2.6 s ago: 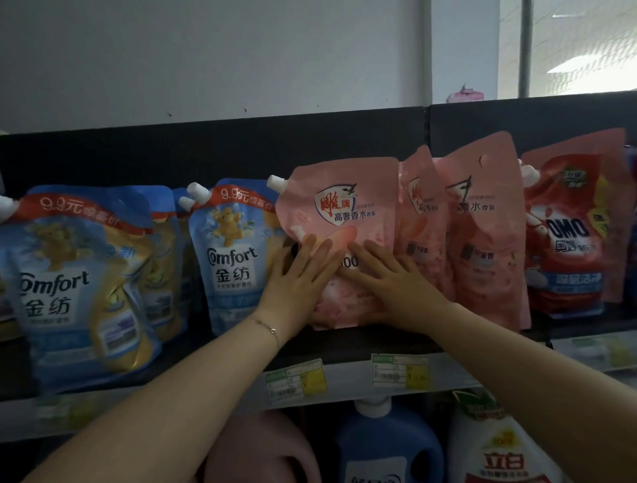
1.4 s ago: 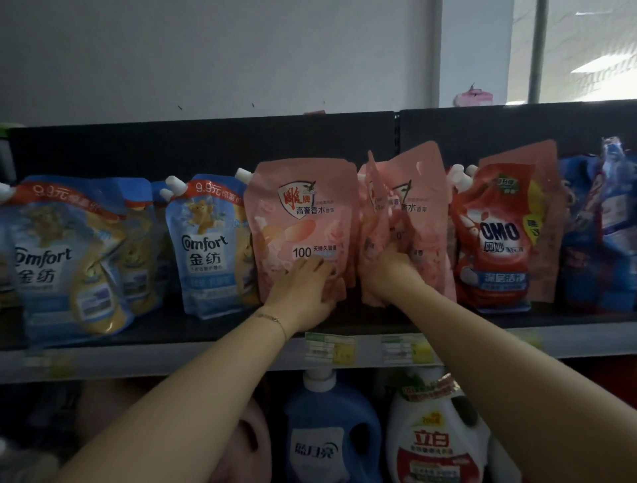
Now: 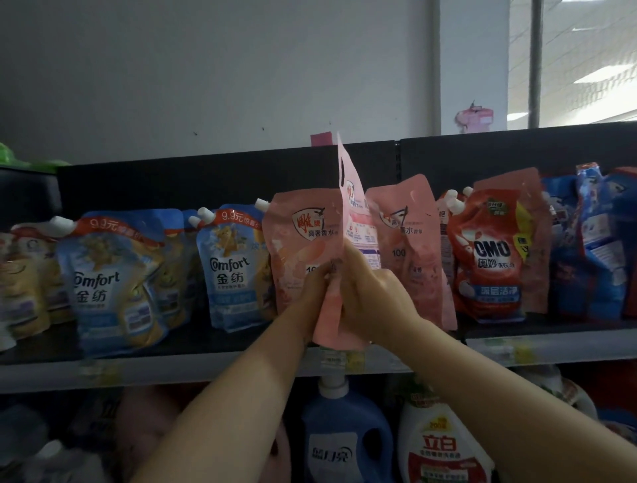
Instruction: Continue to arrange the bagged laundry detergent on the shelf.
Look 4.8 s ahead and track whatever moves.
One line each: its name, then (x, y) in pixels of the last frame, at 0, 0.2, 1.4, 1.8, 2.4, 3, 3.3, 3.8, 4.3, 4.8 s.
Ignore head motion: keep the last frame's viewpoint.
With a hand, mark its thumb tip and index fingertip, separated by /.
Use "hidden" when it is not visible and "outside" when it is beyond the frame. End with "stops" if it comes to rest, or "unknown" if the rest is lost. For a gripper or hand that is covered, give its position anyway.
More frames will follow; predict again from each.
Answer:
pink detergent pouch: hidden (340, 249) (317, 256) stops
pink detergent pouch: (410, 249) (410, 249) (410, 245) (409, 249) (400, 247) (399, 247) (401, 243) (397, 234) (408, 238) (391, 234)
red OMO detergent pouch: (490, 255) (490, 255) (490, 255) (490, 255) (490, 255) (490, 255) (490, 255) (490, 255) (490, 255) (520, 249)
red OMO detergent pouch: hidden hidden (444, 235) (444, 235) (444, 235) (444, 235) (444, 235) (444, 235) (444, 235) (461, 237)

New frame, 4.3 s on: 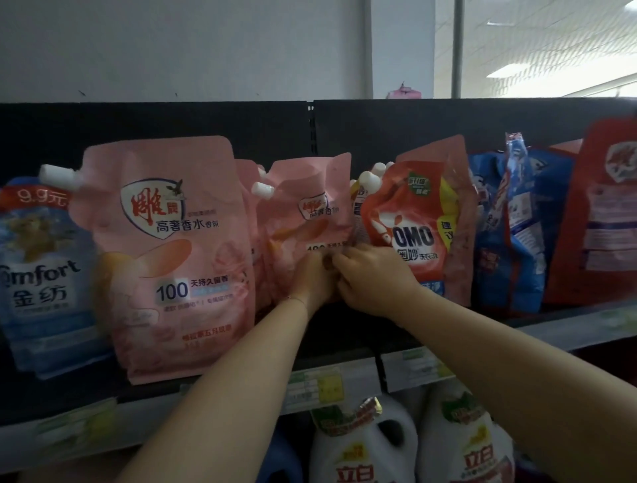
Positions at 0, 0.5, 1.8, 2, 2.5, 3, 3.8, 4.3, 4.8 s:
pink detergent pouch: (309, 224) (282, 223) stops
pink detergent pouch: (460, 204) (460, 204) (460, 204) (460, 204) (460, 204) (460, 204) (444, 211) (494, 213) (515, 212)
red OMO detergent pouch: (410, 234) (441, 235) (445, 241) (445, 241) (448, 241) (433, 231) (407, 242) (424, 224) (431, 217)
red OMO detergent pouch: (358, 211) (379, 221) (332, 245) (330, 246) stops
left hand: (336, 269)/(342, 264) (394, 262)/(385, 257) (295, 282)/(291, 281) (309, 285)/(292, 278) (440, 308)/(399, 281) (473, 284)/(392, 247) (417, 288)/(365, 253) (412, 263)/(368, 247) (417, 257)/(404, 262)
right hand: (348, 282)/(347, 272) (398, 274)/(406, 278) (345, 295)/(364, 277) (368, 280)/(384, 290) (431, 281)/(451, 306) (478, 276)/(474, 267) (447, 238)/(456, 240) (467, 217)/(480, 238) (489, 220)/(501, 242)

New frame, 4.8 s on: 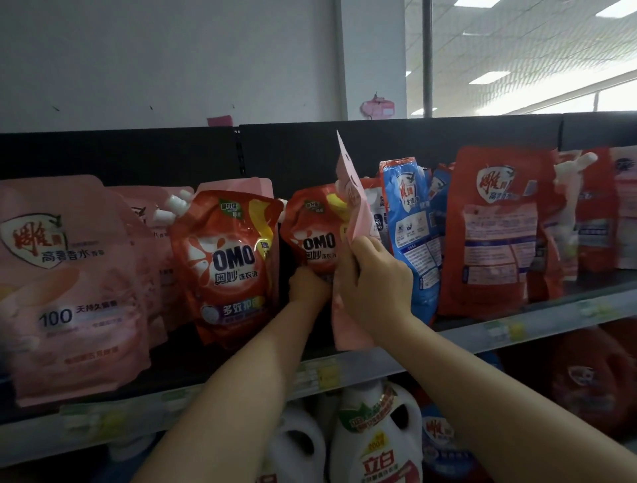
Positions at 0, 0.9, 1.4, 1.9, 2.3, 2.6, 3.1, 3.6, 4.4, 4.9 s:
pink detergent pouch: (355, 239) (310, 255) (317, 255) (355, 266) (303, 253) (245, 253) (215, 265) (211, 260) stops
red OMO detergent pouch: (317, 239) (351, 229) (351, 229) hidden hidden hidden hidden hidden hidden hidden
red OMO detergent pouch: (229, 267) (229, 266) (245, 264) (308, 241) (362, 218) (342, 252) (342, 252) (342, 252) (339, 248) (337, 248)
left hand: (328, 272)/(321, 277) (218, 307)/(192, 278) (253, 293)/(232, 274) (331, 267)/(302, 272) (287, 273)/(290, 283) (213, 247)/(238, 258) (179, 279)/(168, 281) (223, 310)/(216, 311) (340, 299)/(317, 289) (332, 309)/(321, 307)
right hand: (347, 245)/(355, 265) (309, 248)/(317, 273) (320, 247)/(326, 274) (365, 257)/(377, 285) (316, 246)/(324, 274) (269, 240)/(278, 264) (245, 299)/(261, 267) (235, 326)/(236, 316) (340, 297)/(363, 283) (340, 301)/(351, 284)

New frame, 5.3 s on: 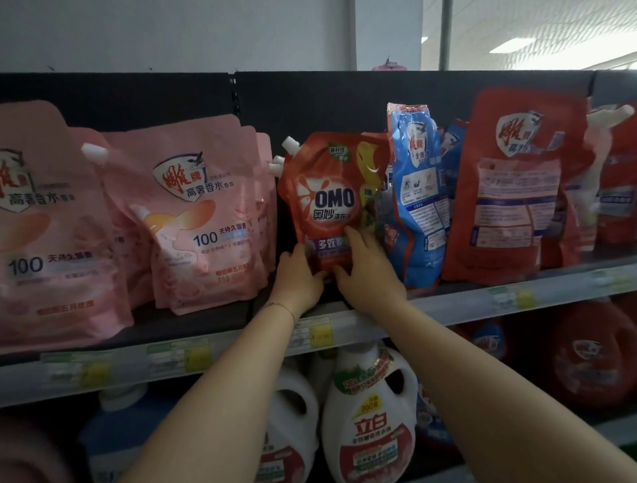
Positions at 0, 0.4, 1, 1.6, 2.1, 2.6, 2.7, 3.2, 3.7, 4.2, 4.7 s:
red OMO detergent pouch: (331, 204) (331, 203) (323, 209) stops
blue detergent pouch: (416, 196) (416, 196) (421, 195) (415, 184) (405, 194) (409, 195) (413, 196) (429, 196) (428, 200) stops
large red detergent pouch: (513, 187) (513, 187) (513, 187) (513, 187) (513, 188) (517, 188) (521, 187) (551, 177) (503, 190) (533, 190) (552, 190)
left hand: (324, 270)/(315, 251) (322, 258)/(314, 267) (349, 239)/(342, 250) (411, 256)/(384, 234) (447, 247)/(386, 222) (443, 246)/(387, 232) (450, 244)/(392, 231) (457, 231)/(399, 219) (461, 229)/(410, 221) (455, 235)/(406, 221) (457, 237)/(406, 224)
right hand: (337, 264)/(346, 224) (348, 259)/(352, 241) (392, 221)/(430, 228) (393, 197)/(396, 208) (458, 193)/(462, 203) (476, 195)/(489, 213) (482, 196)/(496, 216) (521, 188)/(536, 206) (463, 256)/(472, 195) (537, 242)/(527, 190) (509, 240)/(504, 198)

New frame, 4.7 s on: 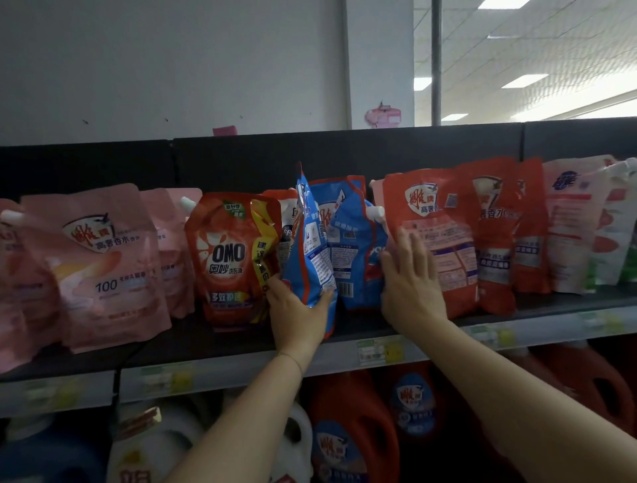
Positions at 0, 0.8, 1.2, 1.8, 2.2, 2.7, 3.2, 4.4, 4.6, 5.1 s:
blue detergent pouch: (309, 254) (306, 253) (308, 249) (300, 250) (313, 237) (348, 240) (349, 244) (355, 244) (363, 243) (356, 242)
blue detergent pouch: (350, 244) (352, 239) (345, 231) (338, 231) (351, 232) hidden hidden (324, 213) stops
left hand: (331, 288)/(288, 275) (323, 283)/(284, 276) (328, 283)/(286, 275) (327, 282)/(283, 275) (342, 292)/(297, 275) (361, 281)/(340, 282) (297, 264)/(314, 265) (370, 266)/(356, 256) (379, 267)/(374, 258) (326, 246)/(334, 250)
right hand: (389, 292)/(384, 252) (360, 283)/(391, 261) (339, 279)/(379, 246) (331, 272)/(341, 261) (333, 255)/(334, 270) (398, 233)/(400, 229) (350, 318)/(339, 296) (371, 307)/(388, 249) (371, 306)/(380, 235) (337, 316)/(357, 231)

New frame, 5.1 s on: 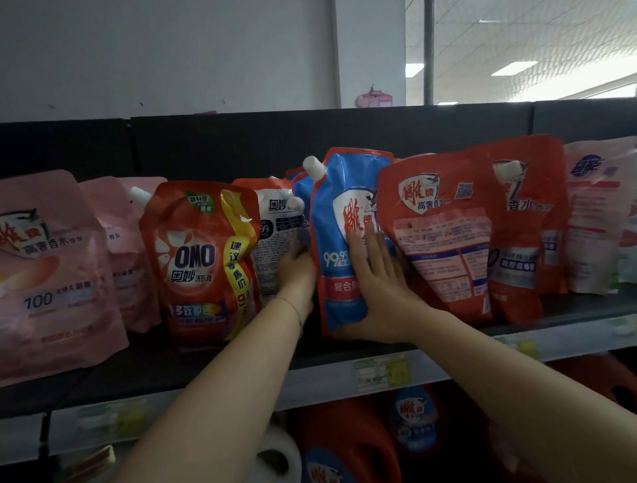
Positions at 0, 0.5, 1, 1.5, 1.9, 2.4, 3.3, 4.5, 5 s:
red OMO detergent pouch: (278, 239) (278, 239) (278, 239) (270, 226) (272, 229) (270, 235) (262, 249) (146, 278) (157, 270)
blue detergent pouch: (303, 209) (308, 212) (315, 220) hidden hidden hidden hidden (278, 220) (278, 220)
left hand: (315, 244)/(324, 249) (322, 247)/(328, 252) (315, 247)/(316, 254) (293, 266)/(265, 234) (287, 256)/(250, 243) (322, 245)/(316, 256) (239, 259)/(242, 278) (161, 269)/(149, 273) (212, 338)/(157, 257)
right hand: (329, 331)/(351, 228) (323, 324)/(348, 228) (328, 314)/(360, 230) (307, 305)/(312, 241) (308, 301)/(312, 231) (306, 292)/(310, 236) (308, 231)/(302, 253) (190, 296)/(245, 245) (200, 355)/(196, 261)

